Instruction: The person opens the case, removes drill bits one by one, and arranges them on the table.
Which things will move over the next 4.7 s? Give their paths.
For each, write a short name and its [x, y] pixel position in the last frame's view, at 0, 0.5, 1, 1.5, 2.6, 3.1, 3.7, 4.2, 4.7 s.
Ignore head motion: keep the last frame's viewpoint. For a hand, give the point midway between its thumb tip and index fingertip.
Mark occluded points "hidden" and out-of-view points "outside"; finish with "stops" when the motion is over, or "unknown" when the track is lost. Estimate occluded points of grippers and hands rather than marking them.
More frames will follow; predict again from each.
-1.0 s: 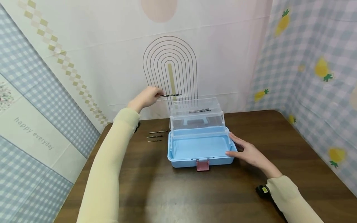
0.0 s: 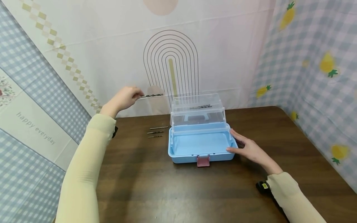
long dark twist drill bit: [152, 95] [150, 105] [151, 117] [154, 127] [156, 139] stops
left hand: [143, 97] [142, 106] [145, 117] [146, 126] [150, 140] stops

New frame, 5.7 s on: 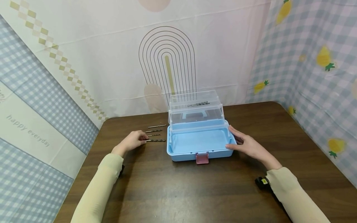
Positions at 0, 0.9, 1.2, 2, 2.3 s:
left hand: [149, 140] [144, 129] [145, 124] [155, 93] [162, 93]

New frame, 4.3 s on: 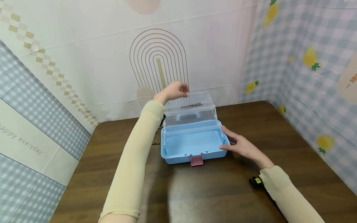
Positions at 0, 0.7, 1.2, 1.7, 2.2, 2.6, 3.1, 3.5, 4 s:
slim silver drill bit: [191, 105] [191, 105] [193, 105] [193, 105] [192, 102] [192, 97] [185, 93] [176, 91] [163, 89]

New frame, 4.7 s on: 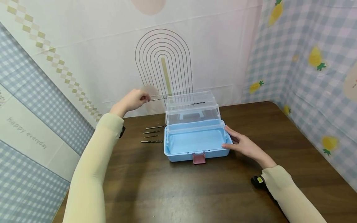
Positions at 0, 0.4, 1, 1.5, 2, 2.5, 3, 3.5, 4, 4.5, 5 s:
slim silver drill bit: [158, 99] [155, 105] [150, 115] [152, 125] [154, 136] [155, 143] [155, 148] stops
left hand: [149, 100] [147, 106] [142, 116] [143, 126] [146, 136] [148, 143] [149, 147] [148, 149] stops

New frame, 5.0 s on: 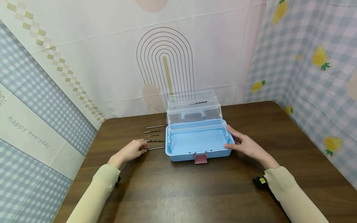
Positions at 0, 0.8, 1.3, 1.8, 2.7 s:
left hand: [149, 149] [149, 146] [137, 126] [137, 114] [155, 86]

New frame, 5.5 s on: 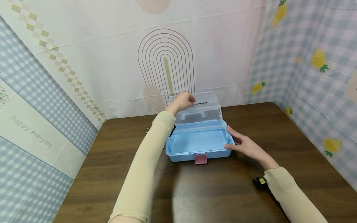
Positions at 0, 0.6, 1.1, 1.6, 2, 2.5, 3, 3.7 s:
short black twist drill bit: [200, 103] [200, 104] [199, 107] [200, 106] [199, 106] [200, 103] [197, 95] [178, 91]
left hand: [196, 102] [196, 103] [195, 105] [195, 105] [195, 105] [195, 101] [192, 95] [175, 92]

